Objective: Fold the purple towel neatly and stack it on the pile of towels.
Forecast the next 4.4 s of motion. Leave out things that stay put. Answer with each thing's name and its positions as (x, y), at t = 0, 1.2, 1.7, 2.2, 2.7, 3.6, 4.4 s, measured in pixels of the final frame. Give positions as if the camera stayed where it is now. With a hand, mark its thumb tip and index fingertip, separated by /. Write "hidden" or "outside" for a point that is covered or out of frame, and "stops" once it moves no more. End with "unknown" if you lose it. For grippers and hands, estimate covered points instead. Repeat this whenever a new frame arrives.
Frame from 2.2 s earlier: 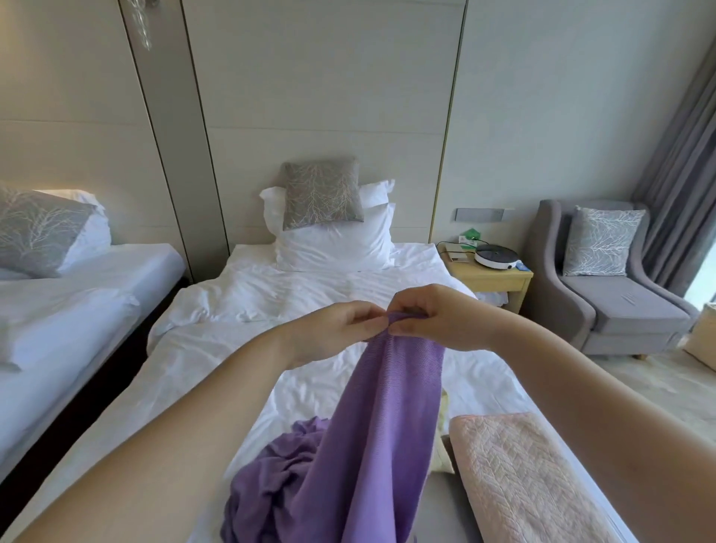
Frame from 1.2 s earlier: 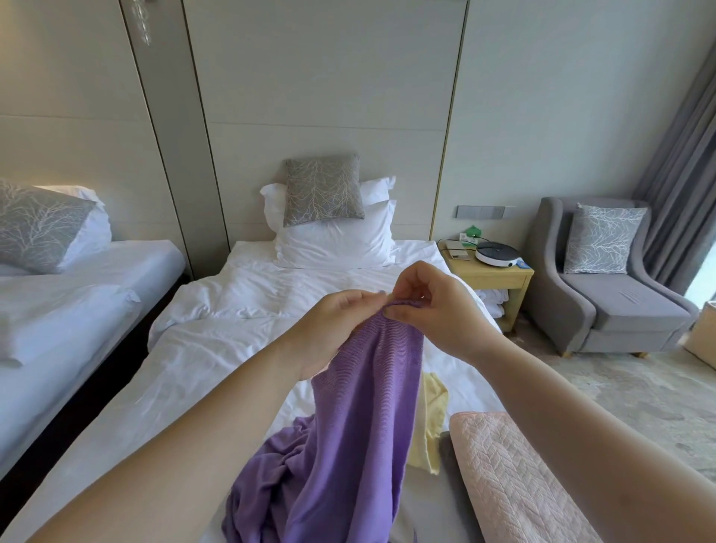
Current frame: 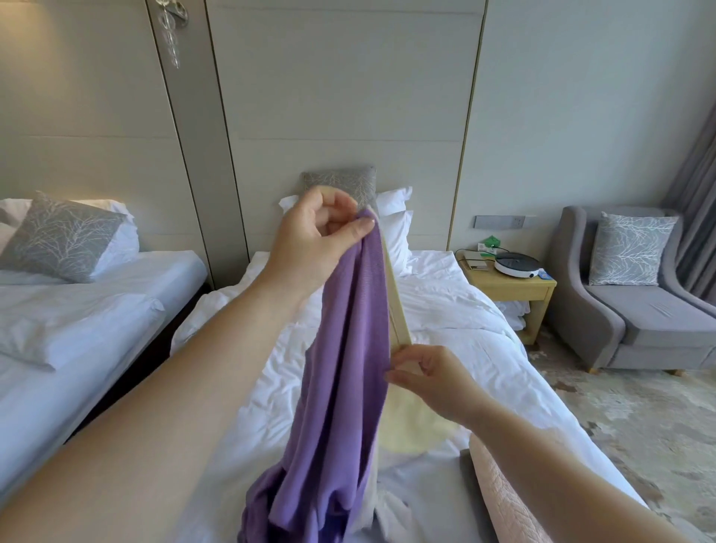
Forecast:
purple towel with yellow stripe: (341, 403) (315, 397) (323, 436) (317, 390) (334, 420) (329, 388) (374, 427)
left hand: (368, 223)/(356, 209) (243, 236)/(253, 240) (375, 289)/(358, 292) (349, 188)/(335, 194) (343, 274)/(342, 259) (289, 190)/(286, 201) (377, 254)/(357, 283)
right hand: (385, 376)/(388, 376) (380, 303)/(390, 304) (372, 329)/(369, 323) (362, 359)/(345, 352) (375, 282)/(368, 285) (394, 332)/(392, 352) (402, 333)/(414, 339)

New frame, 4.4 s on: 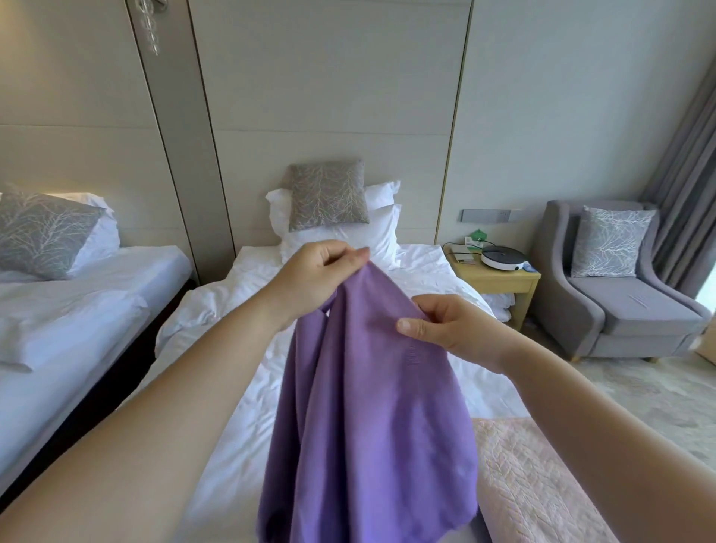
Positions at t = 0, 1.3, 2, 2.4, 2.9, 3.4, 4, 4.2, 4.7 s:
purple towel with yellow stripe: (367, 420) (364, 439) (364, 433) (371, 456) (378, 453) (364, 466) (352, 474) (355, 477) (358, 484)
left hand: (368, 247)/(348, 277) (391, 305)/(397, 316) (354, 294)/(359, 302) (400, 339)/(400, 324) (399, 329)/(389, 333) (371, 294)/(357, 311) (358, 326)/(361, 325) (365, 329)/(374, 325) (401, 350)/(392, 324)
right hand: (394, 325)/(405, 332) (397, 328)/(405, 338) (413, 299)/(424, 313) (403, 312)/(420, 318) (425, 347)/(431, 332) (427, 329)/(428, 318) (406, 361)/(389, 331) (391, 343)/(383, 340) (379, 328)/(396, 336)

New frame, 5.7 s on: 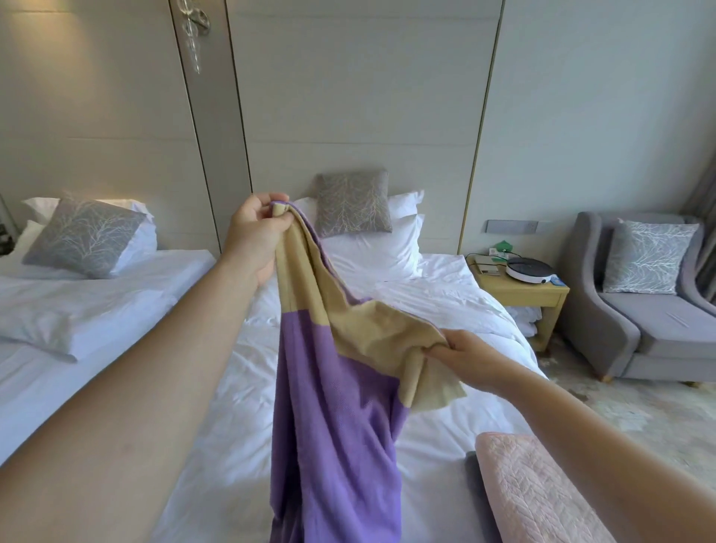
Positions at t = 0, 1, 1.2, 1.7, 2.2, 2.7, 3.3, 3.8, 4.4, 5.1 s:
purple towel with yellow stripe: (341, 392) (345, 426) (354, 486) (362, 448) (363, 413) (352, 348) (351, 344) (358, 324) (357, 240) (353, 367)
left hand: (288, 217)/(288, 200) (352, 320)/(352, 313) (313, 309)/(297, 316) (266, 319)/(256, 310) (248, 304)/(233, 310) (224, 200)/(230, 196) (264, 248)/(270, 248) (291, 253)/(292, 252) (285, 167)/(286, 164) (267, 352)/(267, 345)
right hand: (429, 347)/(422, 357) (419, 365)/(435, 382) (446, 401)/(487, 398) (516, 336)/(512, 342) (530, 294)/(517, 294) (496, 217)/(495, 207) (443, 268)/(434, 261) (422, 259)/(426, 252) (442, 183)/(441, 175) (466, 374)/(461, 363)

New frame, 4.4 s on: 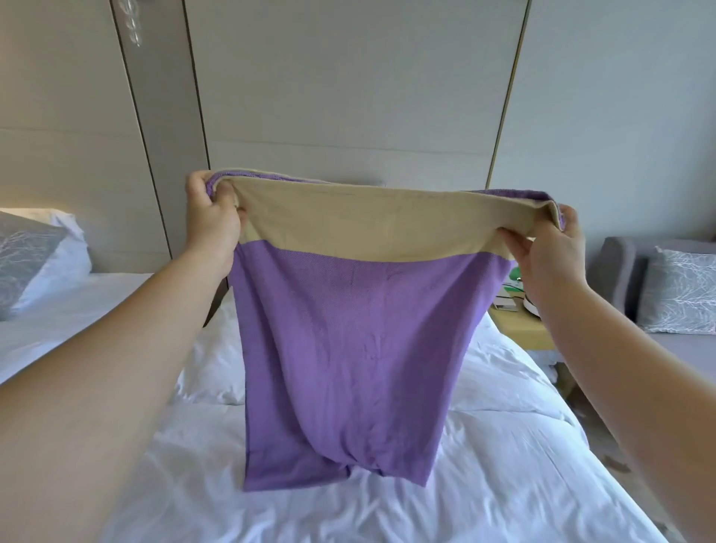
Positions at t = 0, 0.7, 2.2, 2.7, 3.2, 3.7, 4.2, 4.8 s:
purple towel with yellow stripe: (364, 330) outside outside outside outside outside outside outside
left hand: (221, 183)/(222, 176) outside unknown
right hand: (531, 224)/(535, 210) outside unknown

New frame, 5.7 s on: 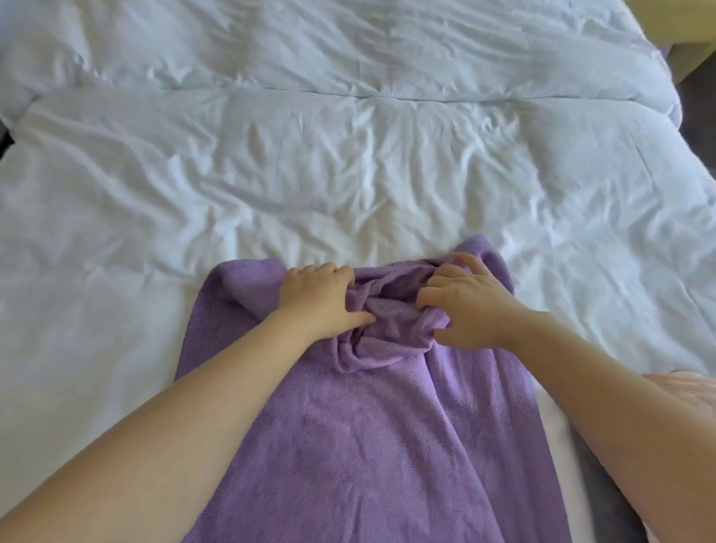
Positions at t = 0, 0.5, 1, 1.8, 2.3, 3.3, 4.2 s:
purple towel with yellow stripe: (369, 437) (360, 400) (359, 384) (360, 379) (358, 391) (360, 333) (357, 313)
left hand: (369, 316)/(344, 285) (245, 221)/(261, 218) (260, 216)/(261, 210) (213, 222)/(211, 222) (265, 297)/(243, 279) (213, 169)/(214, 179) (210, 168)/(204, 157)
right hand: (431, 332)/(419, 309) (519, 233)/(505, 230) (472, 228)/(477, 231) (446, 231)/(452, 233) (440, 255)/(459, 241) (501, 182)/(503, 184) (495, 165)/(498, 165)

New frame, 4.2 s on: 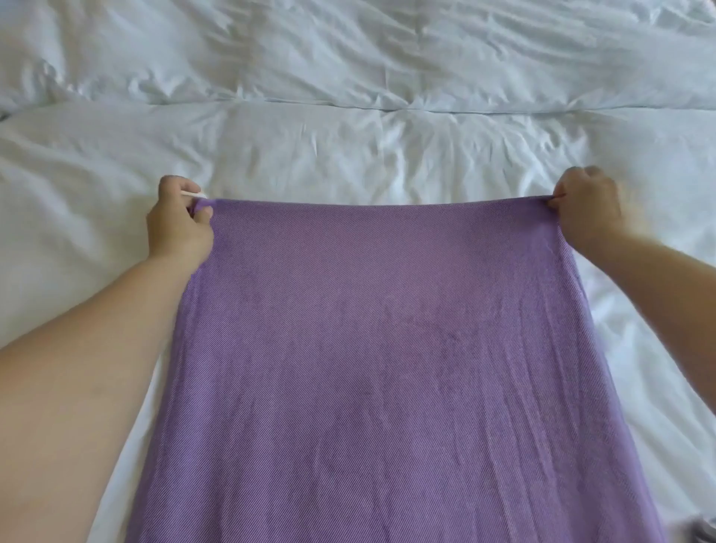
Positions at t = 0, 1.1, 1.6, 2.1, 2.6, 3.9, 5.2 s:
purple towel with yellow stripe: (386, 392) (379, 437) (378, 529) outside outside outside (395, 393)
left hand: (201, 204)/(194, 190) (303, 378)/(294, 332) (346, 522)/(334, 453) outside outside outside (211, 223)/(203, 203)
right hand: (564, 198)/(568, 198) (418, 394)/(434, 343) (395, 531)/(412, 460) outside outside outside (571, 245)/(570, 225)

